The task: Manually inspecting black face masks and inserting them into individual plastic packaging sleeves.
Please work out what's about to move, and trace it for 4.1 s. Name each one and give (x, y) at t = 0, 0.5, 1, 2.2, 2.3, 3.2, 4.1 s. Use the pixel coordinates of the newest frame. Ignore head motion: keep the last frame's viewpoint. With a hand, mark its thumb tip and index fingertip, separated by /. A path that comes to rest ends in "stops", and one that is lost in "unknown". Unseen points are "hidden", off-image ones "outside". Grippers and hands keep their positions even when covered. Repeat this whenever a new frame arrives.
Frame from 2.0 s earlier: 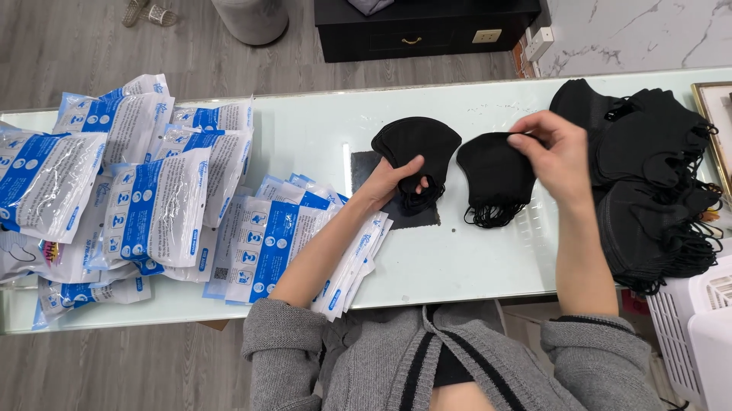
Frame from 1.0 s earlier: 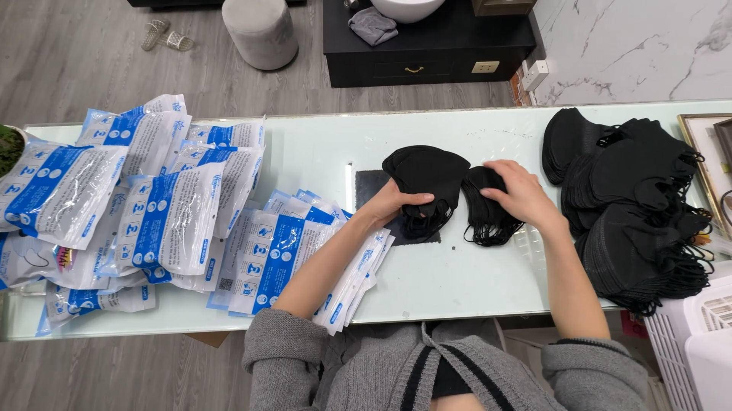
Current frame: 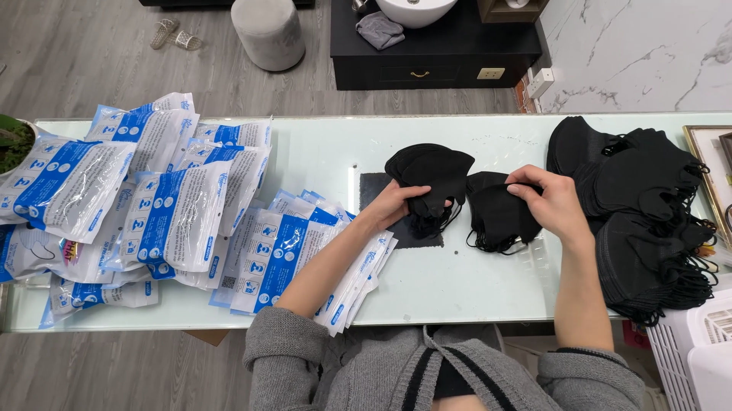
black face mask: (503, 209) (445, 190) (432, 184) hidden hidden hidden hidden
black face mask: hidden hidden (513, 199) (493, 201) (494, 201) (507, 189) (431, 190)
left hand: (435, 190)/(429, 166) (431, 197)/(432, 172) (436, 202)/(443, 181) (432, 210)/(436, 189) (432, 210)/(436, 188) (434, 206)/(436, 188) (428, 183)/(439, 177)
right hand: (509, 188)/(506, 184) (453, 166)/(455, 163) (447, 156)/(455, 159) (502, 203)/(506, 170) (502, 203)/(507, 172) (534, 161)/(537, 164) (440, 164)/(440, 163)

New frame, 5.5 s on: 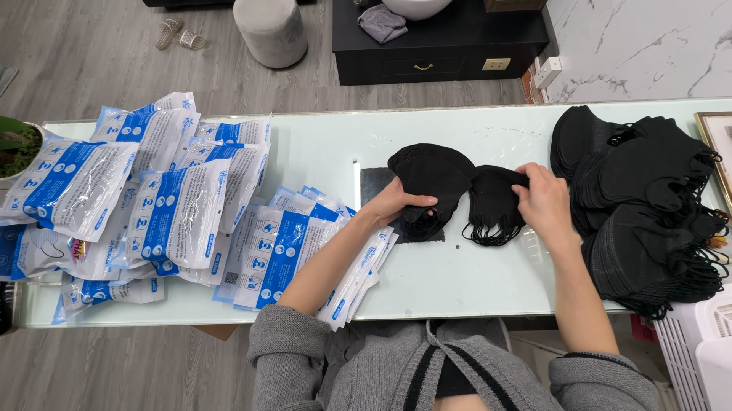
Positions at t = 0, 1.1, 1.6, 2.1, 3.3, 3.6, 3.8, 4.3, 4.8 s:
stack of black face masks: (431, 179) (422, 180) (425, 179) (431, 177) (426, 172) (422, 170) (422, 166) (425, 179) (431, 177)
black face mask: (498, 195) (430, 182) (428, 179) hidden hidden hidden hidden hidden hidden
black face mask: hidden (500, 196) (500, 196) (500, 196) (504, 183) (467, 198) (434, 197) (431, 183) hidden
left hand: (438, 202)/(433, 169) (427, 184)/(440, 178) (435, 204)/(442, 182) (437, 205)/(441, 181) (434, 191)/(430, 185) (431, 187)/(434, 175) (415, 161)/(432, 169) (435, 190)/(443, 172) (437, 204)/(440, 178)
right hand: (515, 188)/(520, 175) (446, 165)/(444, 162) (449, 162)/(447, 159) (487, 164)/(488, 147) (530, 148)/(530, 151) (487, 157)/(482, 155) (451, 164)/(445, 162) (446, 160)/(452, 167) (473, 160)/(471, 156)

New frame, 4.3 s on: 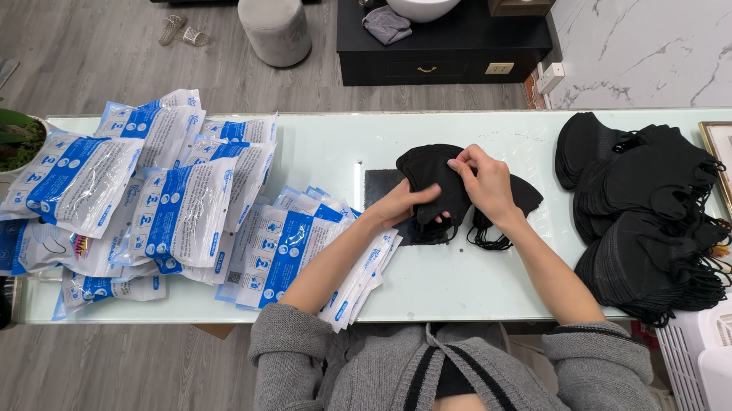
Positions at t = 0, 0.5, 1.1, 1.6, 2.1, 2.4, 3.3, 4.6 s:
black face mask: (518, 198) (518, 198) (502, 197) (506, 193) (528, 175) (470, 189) (438, 178) hidden
black face mask: hidden hidden hidden hidden hidden hidden (518, 200) (523, 173)
left hand: (442, 191)/(449, 173) (442, 205)/(445, 178) (441, 203)/(443, 178) (442, 202)/(443, 177) (442, 199)/(440, 190) (438, 196)/(439, 172) (439, 207)/(444, 173) (438, 198)/(440, 170)
right hand: (452, 161)/(458, 168) (479, 161)/(478, 158) (505, 201)/(515, 172) (520, 178)/(523, 173) (563, 149)/(564, 145) (489, 162)/(487, 159) (456, 160)/(460, 151) (547, 153)/(550, 147)

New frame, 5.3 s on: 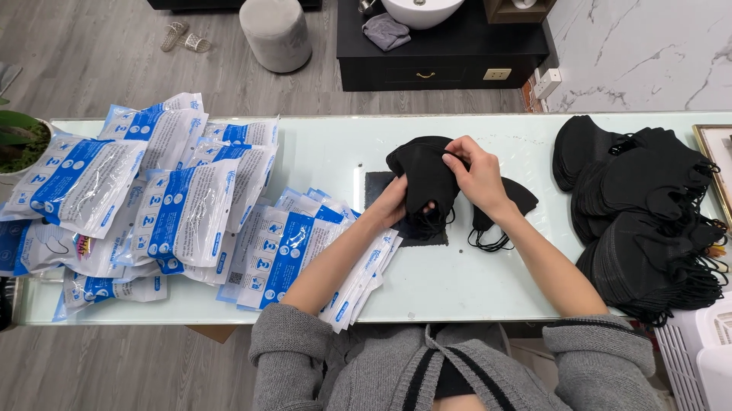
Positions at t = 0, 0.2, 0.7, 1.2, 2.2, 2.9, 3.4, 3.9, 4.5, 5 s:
black face mask: (511, 200) (511, 200) (511, 200) (500, 199) (483, 178) (442, 173) hidden hidden hidden hidden
black face mask: hidden hidden hidden hidden (498, 209) (498, 209) (498, 209) (491, 202) (511, 173) (450, 183)
left hand: (422, 169)/(438, 172) (416, 160)/(444, 172) (436, 202)/(440, 181) (437, 200)/(441, 181) (437, 185)/(439, 172) (441, 193)/(441, 170) (439, 205)/(437, 172) (438, 204)/(434, 171) (436, 203)/(434, 170) (415, 165)/(431, 169)
right hand: (444, 155)/(446, 152) (448, 157)/(451, 154) (480, 183)/(487, 157) (497, 200)/(504, 176) (490, 155)/(491, 150) (447, 159)/(450, 155) (480, 170)/(486, 152) (488, 199)/(495, 177) (520, 158)/(523, 152) (462, 161)/(462, 157)

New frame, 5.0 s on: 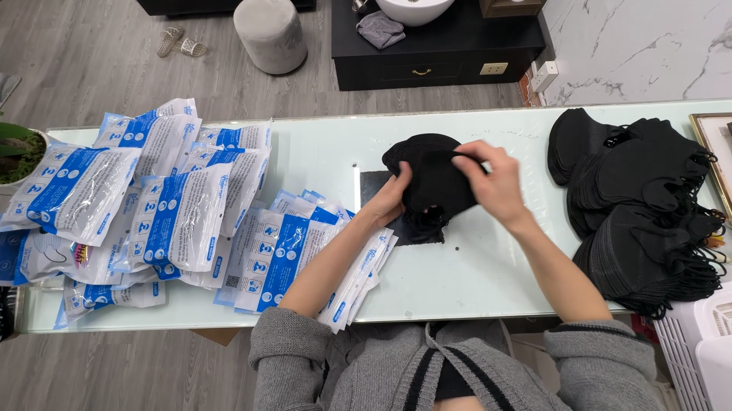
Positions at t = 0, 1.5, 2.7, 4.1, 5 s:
black face mask: hidden (634, 169) (434, 156) hidden hidden
left hand: (408, 164)/(426, 167) (439, 199)/(438, 183) (415, 164)/(411, 153) (437, 182)/(412, 140) (450, 194)/(434, 150)
right hand: (455, 158)/(454, 153) (649, 160)/(656, 136) (475, 141)/(478, 138) (436, 183)/(448, 155) (430, 196)/(448, 155)

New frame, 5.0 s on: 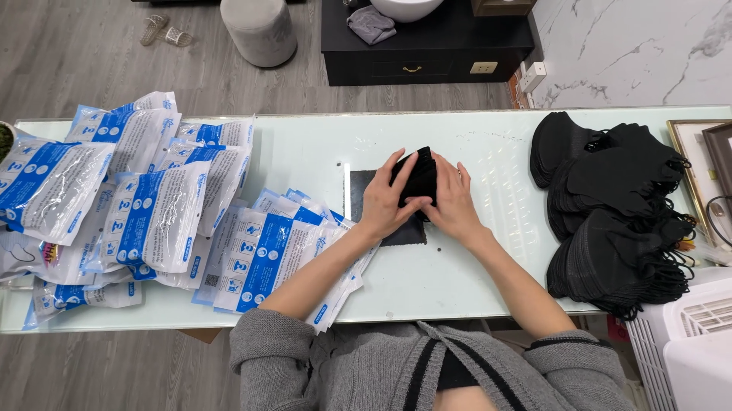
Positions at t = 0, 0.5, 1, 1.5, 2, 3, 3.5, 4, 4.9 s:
stack of black face masks: (419, 176) (417, 179) (415, 180) (415, 178) (424, 173) (430, 172) (437, 167) (446, 162) (451, 158)
blue and white plastic sleeve: (269, 263) (269, 263) (269, 263) (269, 263) (269, 263) (270, 266) (263, 275) (332, 181) (354, 171)
left hand: (431, 196)/(415, 152) (424, 188)/(403, 147) (427, 190)/(402, 148) (417, 183)/(401, 147) (417, 177)/(415, 150) (343, 253)/(336, 241) (321, 266)/(317, 249) (374, 189)/(376, 177) (371, 216)/(378, 211)
right hand: (412, 198)/(429, 156) (418, 193)/(428, 163) (415, 196)/(426, 152) (422, 189)/(427, 168) (420, 184)/(431, 171) (426, 178)/(434, 166) (435, 172)/(442, 159) (443, 166)/(452, 154) (447, 163)/(457, 151)

